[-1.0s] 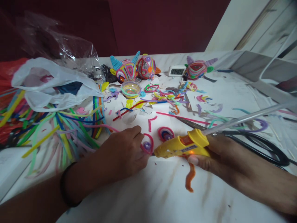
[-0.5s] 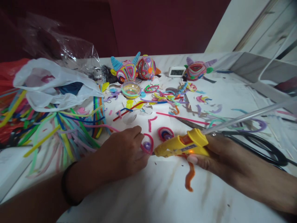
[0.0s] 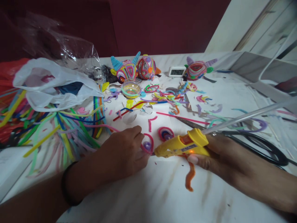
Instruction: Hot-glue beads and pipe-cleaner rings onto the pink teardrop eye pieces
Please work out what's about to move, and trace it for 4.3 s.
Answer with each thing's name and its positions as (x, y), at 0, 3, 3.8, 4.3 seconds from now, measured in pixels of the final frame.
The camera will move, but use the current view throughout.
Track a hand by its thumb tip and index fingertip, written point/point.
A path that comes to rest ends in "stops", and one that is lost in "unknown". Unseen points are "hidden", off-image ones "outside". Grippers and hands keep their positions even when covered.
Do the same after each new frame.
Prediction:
yellow hot glue gun: (187, 144) (194, 138) (188, 142) (185, 148)
right hand: (190, 154)/(200, 164) (198, 151)/(196, 155) (191, 154)/(194, 159) (188, 161)/(187, 167)

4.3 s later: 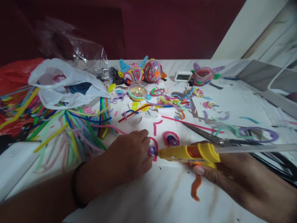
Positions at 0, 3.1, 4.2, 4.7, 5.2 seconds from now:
yellow hot glue gun: (193, 154) hidden (216, 128) stops

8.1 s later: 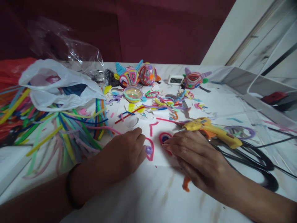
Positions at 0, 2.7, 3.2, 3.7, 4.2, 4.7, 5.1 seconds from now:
short curved pink pipe cleaner: hidden (131, 125) (131, 125) (131, 120) (137, 127) (142, 123) (144, 132)

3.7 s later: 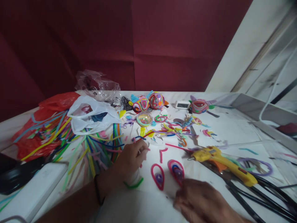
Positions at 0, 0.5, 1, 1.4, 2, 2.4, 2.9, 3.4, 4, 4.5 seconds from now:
orange pipe cleaner piece: (202, 204) (202, 204) (202, 204) (202, 204) (202, 204) (202, 204) (202, 204) (202, 204) (208, 218) (176, 183)
short curved pink pipe cleaner: (146, 149) (152, 155) (156, 151) (158, 158) (147, 154) stops
left hand: (146, 151)/(148, 153) (150, 155)/(152, 157) (151, 156)/(152, 159) (154, 160)/(156, 164) (145, 150)/(144, 153) (141, 153)/(140, 157) (142, 151)/(142, 155) (147, 149)/(144, 151) (149, 149)/(146, 151) (165, 173)/(162, 182)
right hand: (182, 192)/(178, 202) (158, 157)/(156, 161) (162, 156)/(165, 162) (164, 166)/(169, 175) (204, 148)/(204, 152) (224, 146)/(220, 145) (210, 124)/(211, 124) (221, 163)/(217, 164) (200, 202)/(209, 213) (173, 176)/(176, 182)

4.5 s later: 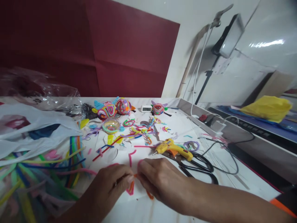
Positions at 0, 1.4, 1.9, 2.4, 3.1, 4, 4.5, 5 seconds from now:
orange pipe cleaner piece: (142, 182) (140, 170) (134, 166) (130, 171) (132, 157) (124, 146) stops
long red pipe cleaner: (117, 140) (117, 140) (117, 140) (117, 140) (117, 140) (117, 140) (121, 139) (116, 129)
left hand: (132, 176)/(130, 188) (131, 173)/(128, 181) (125, 168)/(127, 174) (123, 173)/(125, 180) (91, 151)/(100, 151) (87, 150)/(94, 152) (88, 159)/(95, 160) (85, 146)/(87, 147)
right hand: (139, 176)/(142, 182) (134, 183)/(143, 186) (126, 176)/(134, 176) (125, 172)/(135, 184) (133, 159)/(135, 166) (134, 142)/(134, 143) (148, 135)/(151, 139) (135, 139)/(129, 131)

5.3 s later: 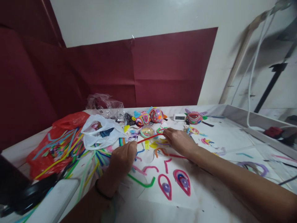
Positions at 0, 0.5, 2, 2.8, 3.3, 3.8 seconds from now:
long red pipe cleaner: (150, 138) (154, 133) (151, 154) (148, 155) (144, 152) (145, 150)
small red snips: hidden hidden hidden (134, 122) (131, 127) (128, 132)
left hand: (134, 146)/(136, 145) (134, 149)/(139, 144) (140, 128)/(138, 125) (136, 123)/(135, 121) unknown
right hand: (164, 140)/(164, 135) (171, 127)/(169, 127) (175, 145)/(170, 147) (174, 147)/(171, 150) (170, 143)/(168, 147) (168, 142)/(167, 146)

